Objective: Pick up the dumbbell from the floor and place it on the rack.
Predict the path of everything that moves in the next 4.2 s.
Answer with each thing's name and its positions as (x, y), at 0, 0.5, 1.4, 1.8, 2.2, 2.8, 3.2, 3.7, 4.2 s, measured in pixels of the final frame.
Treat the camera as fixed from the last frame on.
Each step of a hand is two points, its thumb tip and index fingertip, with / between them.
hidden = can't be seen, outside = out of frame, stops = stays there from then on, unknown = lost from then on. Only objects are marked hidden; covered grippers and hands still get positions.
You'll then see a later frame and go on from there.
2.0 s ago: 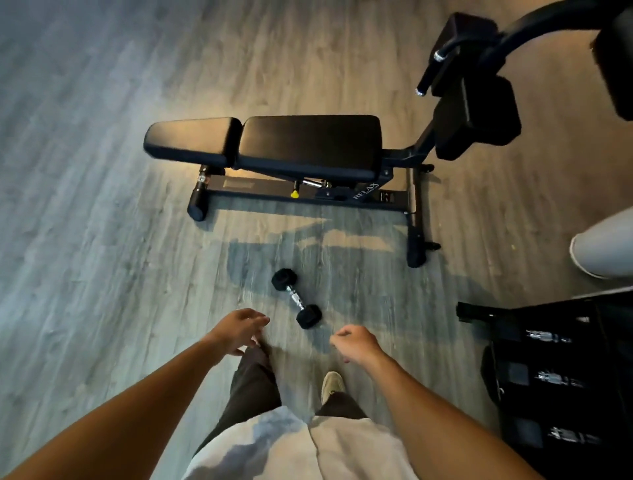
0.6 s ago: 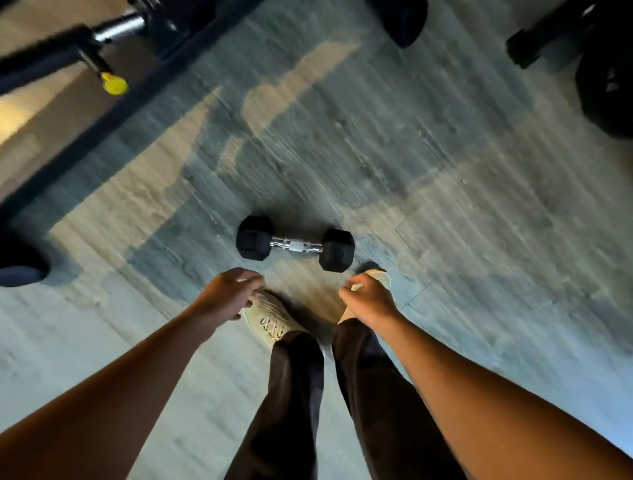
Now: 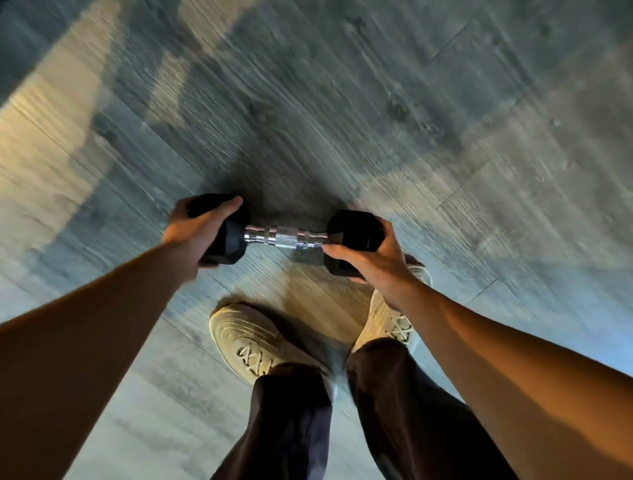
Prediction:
black 15 hex dumbbell: (286, 238) (348, 304) hidden hidden hidden hidden hidden hidden hidden
left hand: (243, 195)/(213, 201) (273, 275)/(238, 289) unknown
right hand: (327, 251)/(361, 220) (426, 303)/(444, 244) unknown

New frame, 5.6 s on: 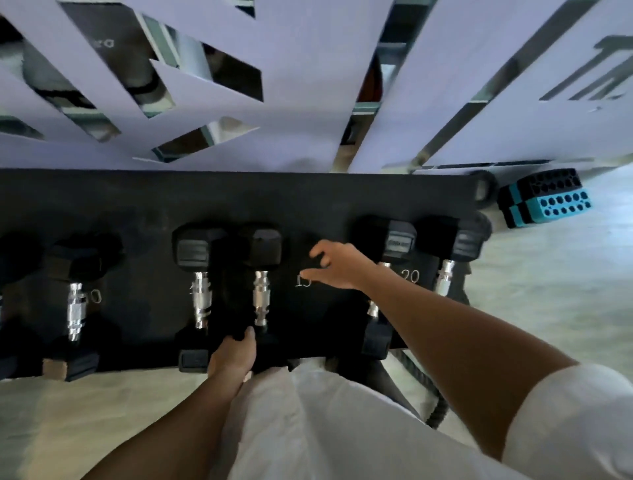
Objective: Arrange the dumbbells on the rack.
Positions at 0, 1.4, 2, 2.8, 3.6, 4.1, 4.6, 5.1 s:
black 15 hex dumbbell: (261, 295) (255, 297) (255, 297) (255, 297) (255, 297) (255, 297) (258, 295) (303, 293)
black 15 hex dumbbell: (202, 297) (202, 297) (202, 297) (202, 297) (202, 297) (202, 297) (198, 298) (247, 295)
black 20 hex dumbbell: (444, 279) (433, 288) (440, 285) (431, 286) stops
left hand: (250, 326)/(239, 345) (393, 273)/(385, 281) (396, 283)/(393, 283) (395, 279)/(387, 281) (262, 309)/(267, 308) (209, 297)/(191, 284) (220, 292)/(214, 293) (267, 290)/(262, 291)
right hand: (300, 274)/(311, 254) (419, 262)/(419, 269) (424, 266)/(425, 271) (417, 270)/(417, 270) (284, 307)/(288, 298) (248, 288)/(276, 277) (240, 285)/(243, 289) (286, 288)/(288, 288)

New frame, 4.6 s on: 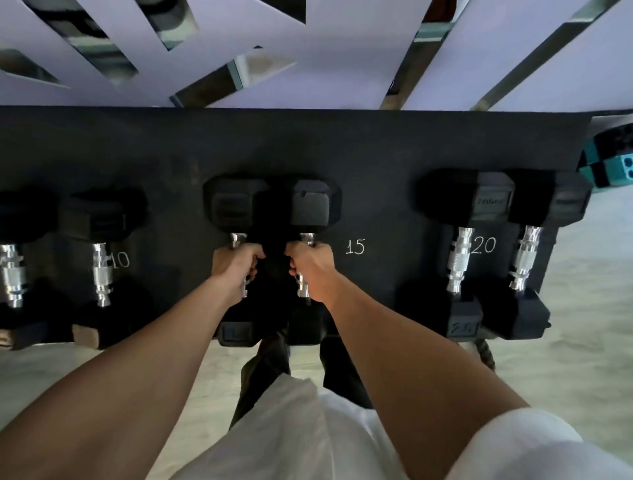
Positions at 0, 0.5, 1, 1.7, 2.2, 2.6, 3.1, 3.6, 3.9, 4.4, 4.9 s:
black 15 hex dumbbell: (307, 262) (362, 261) (375, 261) stops
black 15 hex dumbbell: (238, 263) (296, 262) (311, 261) stops
black 10 hex dumbbell: (13, 274) (13, 274) (13, 274) (13, 274) (13, 274) (13, 274) (13, 274) (13, 274) (13, 274) (23, 273) (56, 272)
left hand: (263, 257)/(256, 258) (319, 257)/(314, 257) (334, 248)/(330, 252) (329, 248)/(327, 249) (331, 244)/(324, 253) (256, 284)/(256, 283) (7, 371)/(16, 370) outside outside (28, 252)/(40, 250) (52, 250)/(63, 243)
right hand: (286, 250)/(289, 254) (340, 254)/(344, 255) (357, 238)/(361, 246) (349, 252)/(364, 254) (352, 247)/(350, 251) (327, 267)/(376, 261) (75, 341)/(61, 361) (75, 290)/(77, 302) (84, 272)/(133, 257) (96, 258)/(101, 256) (83, 258)/(103, 253)

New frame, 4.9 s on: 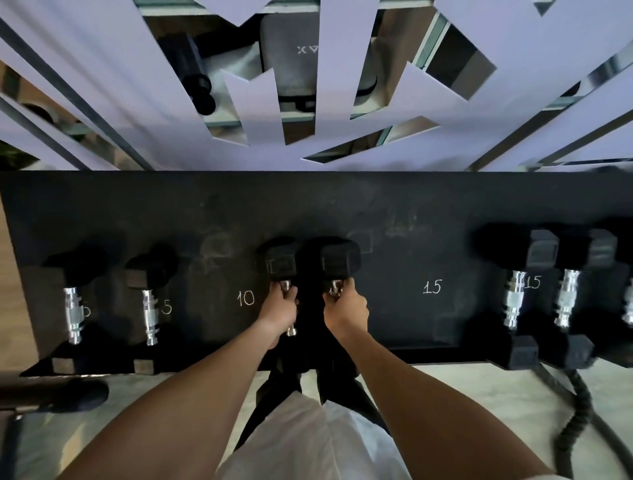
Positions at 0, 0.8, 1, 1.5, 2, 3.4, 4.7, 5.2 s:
small black 5 hex dumbbell: (73, 315) (73, 315) (73, 315) (73, 315) (73, 315) (95, 307) (118, 317) (110, 318)
small black 5 hex dumbbell: (150, 316) (150, 316) (150, 316) (150, 316) (150, 316) (160, 313) (146, 316) (136, 316)
left hand: (293, 287)/(290, 280) (292, 288)/(288, 281) (290, 288)/(287, 281) (295, 299)/(283, 288) (201, 329)/(208, 325) (84, 307)/(82, 305) (102, 313)/(113, 294) (95, 314)/(106, 300)
right hand: (328, 293)/(337, 289) (321, 295)/(332, 293) (320, 298)/(330, 291) (319, 297)/(330, 289) (267, 343)/(279, 337) (144, 303)/(156, 301) (127, 303)/(140, 300) (119, 303)/(133, 302)

